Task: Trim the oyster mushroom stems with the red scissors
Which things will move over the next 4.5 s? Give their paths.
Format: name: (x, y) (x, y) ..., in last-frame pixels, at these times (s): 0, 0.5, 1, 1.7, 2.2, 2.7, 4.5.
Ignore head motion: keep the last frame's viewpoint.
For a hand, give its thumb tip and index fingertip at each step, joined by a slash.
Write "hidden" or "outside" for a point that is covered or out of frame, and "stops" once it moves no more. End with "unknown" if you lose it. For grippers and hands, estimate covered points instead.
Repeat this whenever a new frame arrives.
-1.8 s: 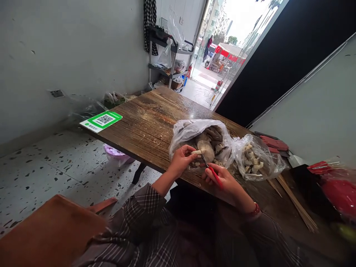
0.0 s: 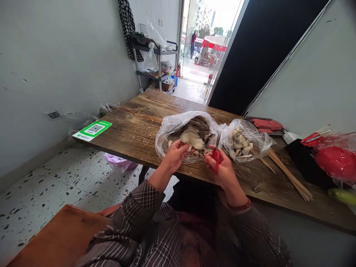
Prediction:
red-handled scissors: (216, 155) (209, 149) (202, 149) (214, 153) (232, 149) (263, 132) (293, 122)
clear plastic bag of mushroom pieces: (245, 142) (245, 142) (245, 142) (245, 142) (245, 142) (245, 142) (245, 132)
single grey oyster mushroom: (192, 139) (197, 148) (194, 151) (187, 148) (201, 144) (243, 130) hidden
left hand: (192, 145)/(190, 141) (200, 157)/(196, 150) (194, 156)/(197, 153) (194, 153)/(192, 152) (209, 148)/(207, 147) (246, 137)/(247, 133) (204, 105)/(206, 103)
right hand: (206, 155)/(209, 147) (198, 151)/(205, 140) (196, 156)/(199, 141) (202, 153)/(209, 144) (222, 149)/(226, 142) (257, 133)/(263, 125) (276, 118)/(288, 114)

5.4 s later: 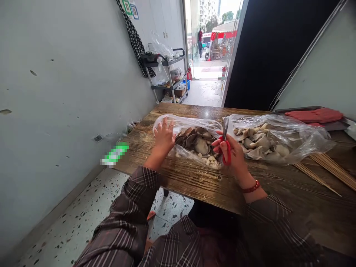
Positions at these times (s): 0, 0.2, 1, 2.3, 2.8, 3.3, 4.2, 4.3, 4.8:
red-handled scissors: (225, 142) (228, 140) (227, 144) (219, 143) (217, 141) (215, 142) (216, 128) (214, 134) (210, 145)
white plastic bag of whole mushrooms: (190, 139) (189, 137) (184, 133) (194, 141) stops
large oyster mushroom cluster: (195, 140) (195, 140) (199, 138) (200, 142) (202, 141) (201, 138) (209, 133) (207, 133) (187, 135)
left hand: (174, 134)/(173, 121) (179, 138)/(182, 130) (189, 139)/(185, 133) (194, 139)/(193, 136) (194, 146)/(198, 136) (194, 144)/(195, 135) (189, 144)/(192, 130) (196, 151)/(200, 136) (195, 147)/(196, 135)
right hand: (220, 142)/(217, 133) (220, 139)/(215, 132) (216, 139)/(213, 131) (206, 150)/(212, 132) (208, 147)/(217, 134) (211, 149)/(219, 134) (216, 134)/(216, 130) (214, 134)/(213, 132) (212, 149)/(216, 135)

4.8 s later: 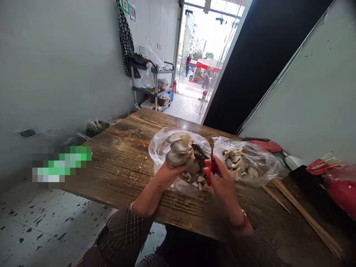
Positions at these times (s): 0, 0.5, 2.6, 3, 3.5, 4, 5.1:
red-handled scissors: (211, 165) (236, 198) (240, 200) stops
large oyster mushroom cluster: (180, 151) (180, 151) (204, 154) (197, 160) (195, 161) (193, 162) (203, 157)
left hand: (190, 166)/(190, 152) (190, 167)/(188, 153) (194, 172)/(193, 150) (188, 158)/(189, 160) (193, 164)/(192, 162) (196, 168)/(195, 164) (196, 163)/(192, 164)
right hand: (206, 168)/(209, 154) (237, 205)/(232, 193) (203, 162)/(199, 158) (199, 166)/(197, 159) (198, 171)/(197, 169) (194, 169)/(194, 167) (200, 164)/(198, 163)

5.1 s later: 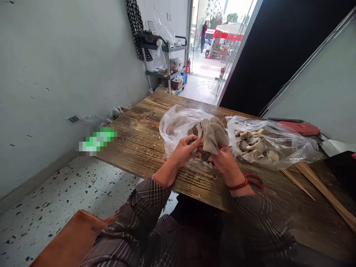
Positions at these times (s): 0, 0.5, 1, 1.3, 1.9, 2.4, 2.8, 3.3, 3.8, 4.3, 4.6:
large oyster mushroom cluster: (212, 136) (214, 133) (211, 134) (213, 133) (214, 130) (212, 134) (209, 135) (198, 143) (199, 140) (203, 139) (213, 133)
left hand: (204, 141)/(200, 143) (195, 144)/(192, 142) (212, 153)/(202, 140) (208, 146)/(204, 143) (200, 146)/(192, 132) (203, 142)/(200, 137) (199, 136)/(201, 138) (203, 153)/(197, 147) (206, 151)/(197, 145) (206, 145)/(200, 139) (206, 145)/(199, 140)
right hand: (208, 143)/(207, 142) (210, 141)/(210, 137) (207, 141)/(206, 139) (210, 140)/(208, 138) (215, 139)/(211, 139) (207, 144)/(205, 140) (204, 146)/(203, 142) (201, 151)/(200, 150) (201, 147)/(201, 145) (200, 147)/(203, 139) (212, 140)/(207, 140)

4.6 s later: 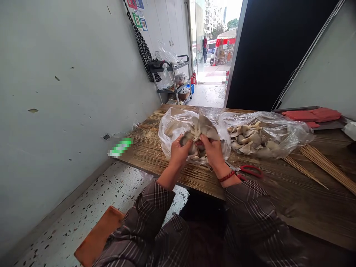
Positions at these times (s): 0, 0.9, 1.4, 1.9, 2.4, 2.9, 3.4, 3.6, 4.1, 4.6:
large oyster mushroom cluster: (202, 130) (209, 123) (202, 127) (207, 125) (203, 132) (197, 133) (201, 132) (200, 131) (203, 129) (205, 131)
left hand: (195, 140)/(192, 137) (193, 139)/(187, 133) (196, 131)/(187, 128) (193, 138)/(185, 132) (196, 137)/(191, 134) (192, 140)/(187, 134) (195, 136)/(191, 136) (194, 137)/(190, 137) (194, 140)/(192, 136) (197, 144)/(194, 142)
right hand: (200, 135)/(199, 136) (209, 129)/(206, 130) (199, 137)/(199, 134) (203, 133)/(203, 134) (198, 137)/(199, 136) (195, 141)/(196, 138) (196, 140)/(197, 138) (196, 139)/(197, 137) (201, 136)/(201, 138) (197, 138)/(199, 137)

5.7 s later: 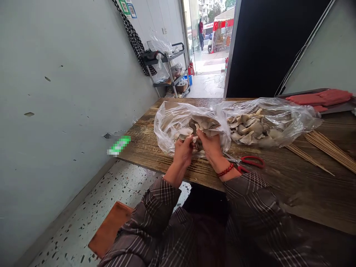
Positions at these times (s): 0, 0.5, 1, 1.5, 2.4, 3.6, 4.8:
large oyster mushroom cluster: (204, 125) (198, 128) (198, 132) (185, 130) (188, 129) (185, 131) (182, 133)
left hand: (193, 135)/(190, 137) (181, 134)/(176, 129) (198, 142)/(194, 137) (183, 132)/(184, 134) (189, 137)/(187, 138) (191, 136)/(187, 135) (189, 134)/(184, 134)
right hand: (197, 128)/(199, 128) (191, 134)/(192, 131) (191, 137)/(192, 130) (191, 135)/(190, 129) stops

